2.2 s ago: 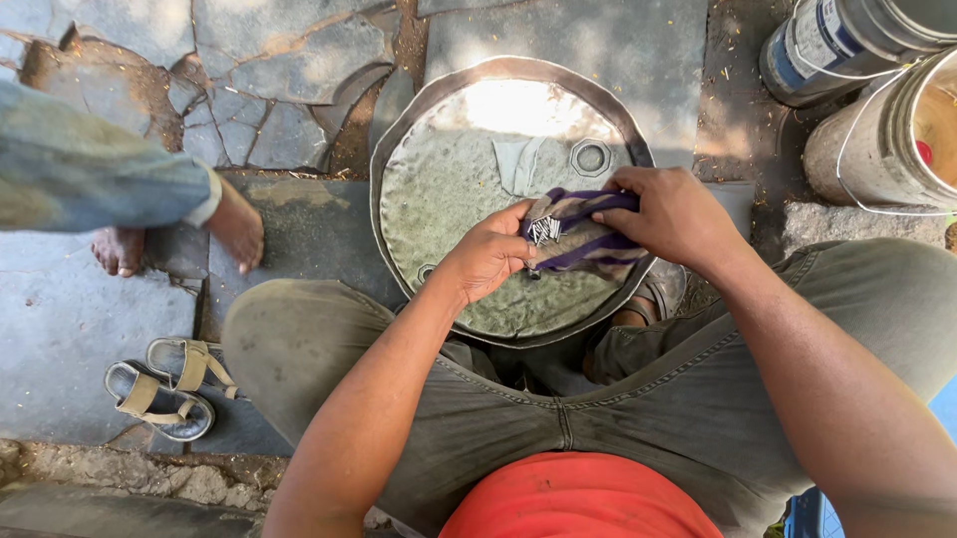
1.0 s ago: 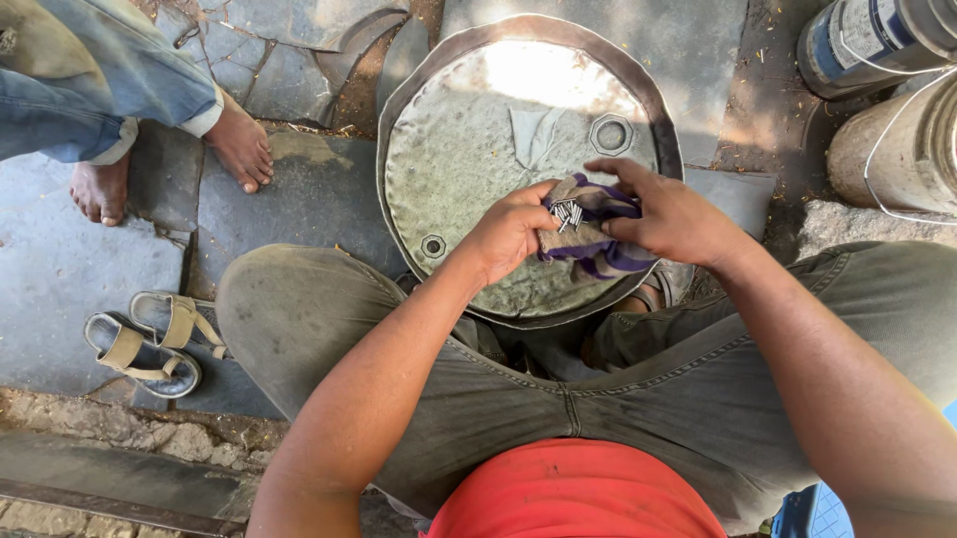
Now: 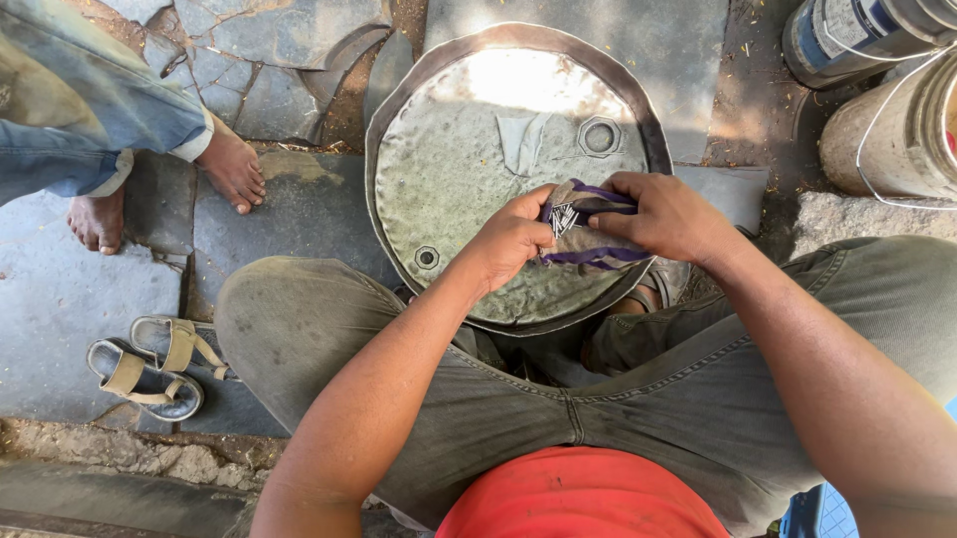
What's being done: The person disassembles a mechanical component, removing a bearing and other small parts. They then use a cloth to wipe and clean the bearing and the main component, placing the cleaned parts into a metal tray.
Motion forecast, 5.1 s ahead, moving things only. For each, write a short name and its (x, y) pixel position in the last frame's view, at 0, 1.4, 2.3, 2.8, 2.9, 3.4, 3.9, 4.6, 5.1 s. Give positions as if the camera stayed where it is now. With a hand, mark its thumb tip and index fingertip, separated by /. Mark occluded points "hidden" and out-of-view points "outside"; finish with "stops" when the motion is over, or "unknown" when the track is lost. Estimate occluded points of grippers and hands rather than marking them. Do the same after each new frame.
bunch of steel needle rollers: (562, 218) hidden (581, 216) (580, 210) (581, 210) (582, 215) (578, 216) hidden hidden
left hand: (554, 235)/(581, 198) (564, 221)/(576, 197) (567, 211)/(573, 200) (562, 204)/(578, 198) (562, 202)/(579, 199) (560, 200)/(579, 195) (558, 202)/(576, 195) (571, 211)/(581, 197) (556, 192)/(568, 186)

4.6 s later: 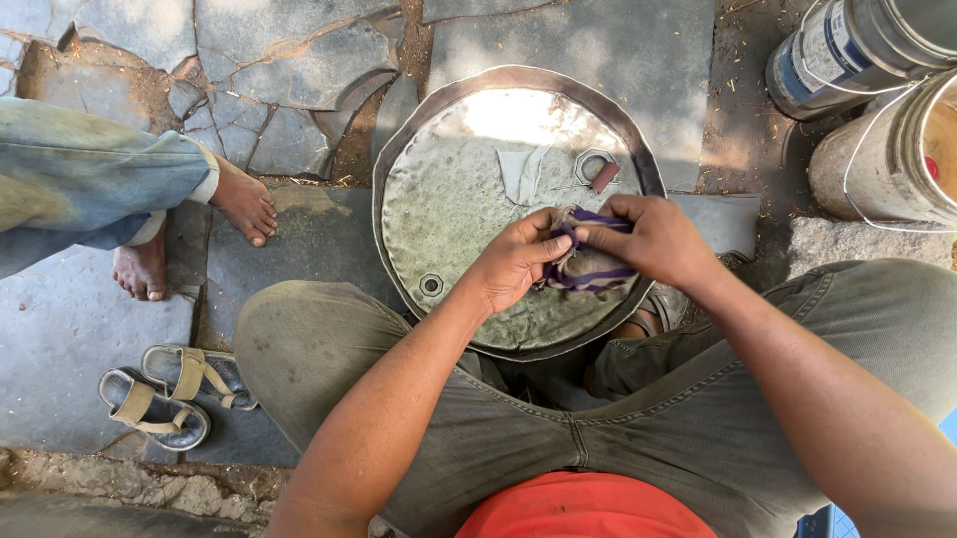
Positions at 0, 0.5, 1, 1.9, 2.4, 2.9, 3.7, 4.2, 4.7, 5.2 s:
left hand: (566, 238)/(576, 225) (551, 220)/(563, 214) (559, 240)/(570, 219) (548, 240)/(575, 214) (556, 229)/(570, 217) (559, 234)/(569, 227) (563, 236)/(568, 223) (559, 234)/(571, 223) (547, 213)/(573, 222) (557, 226)/(576, 221)
right hand: (580, 237)/(611, 239) (588, 247)/(590, 222) (597, 235)/(601, 210) (611, 226)/(614, 201) (600, 237)/(603, 214) (603, 237)/(603, 213) (597, 240)/(599, 220) (598, 239)/(606, 218) (600, 248)/(614, 224) (592, 239)/(608, 212)

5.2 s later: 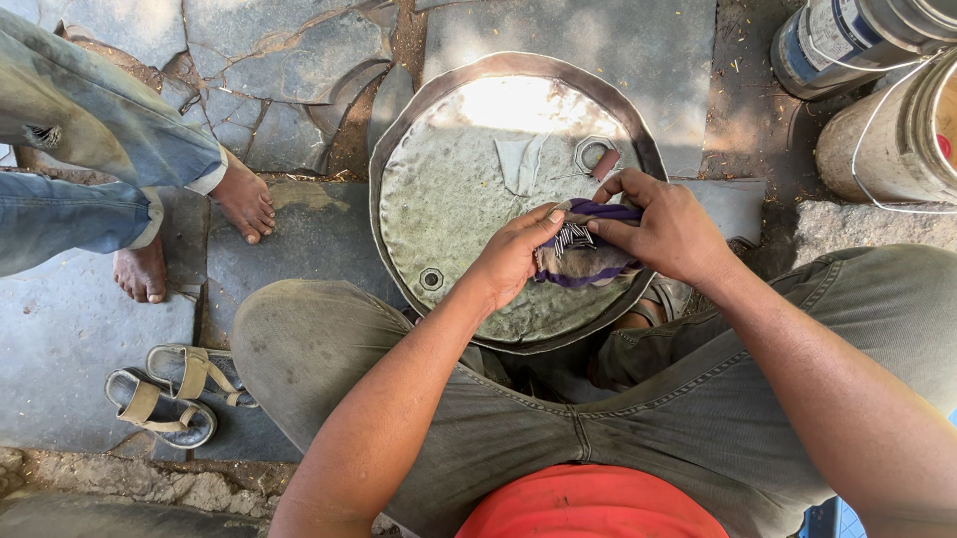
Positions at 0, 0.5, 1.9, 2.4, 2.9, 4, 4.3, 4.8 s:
bunch of steel needle rollers: (571, 236) (574, 231) (558, 241) stops
right hand: (591, 227)/(607, 200) (596, 226)/(606, 201) (593, 230)/(600, 201) (597, 259)/(606, 214) (601, 257)/(603, 250) (588, 239)/(580, 242) (592, 231)/(600, 224) (591, 220)/(604, 202)

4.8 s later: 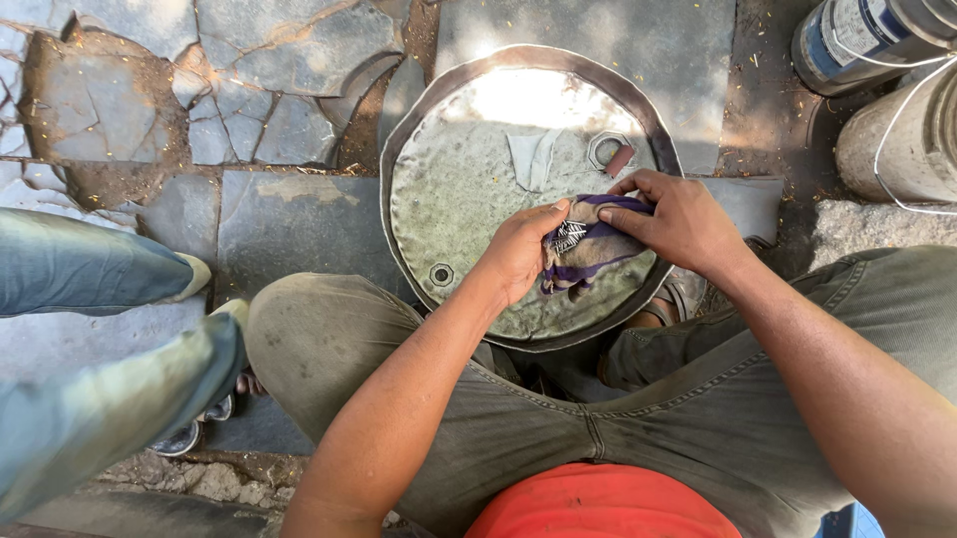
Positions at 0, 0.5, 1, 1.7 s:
purple and grey striped cloth: (591, 241) (558, 222) (568, 215) (554, 198)
bunch of steel needle rollers: (568, 235) (551, 213) (551, 204) (537, 190)
left hand: (560, 204)/(579, 213) (531, 184)/(564, 182) (523, 176)/(555, 171) (505, 168)/(542, 159)
right hand: (604, 216)/(617, 198) (620, 200)/(636, 183) (599, 230)/(614, 214) (614, 199)/(605, 190)

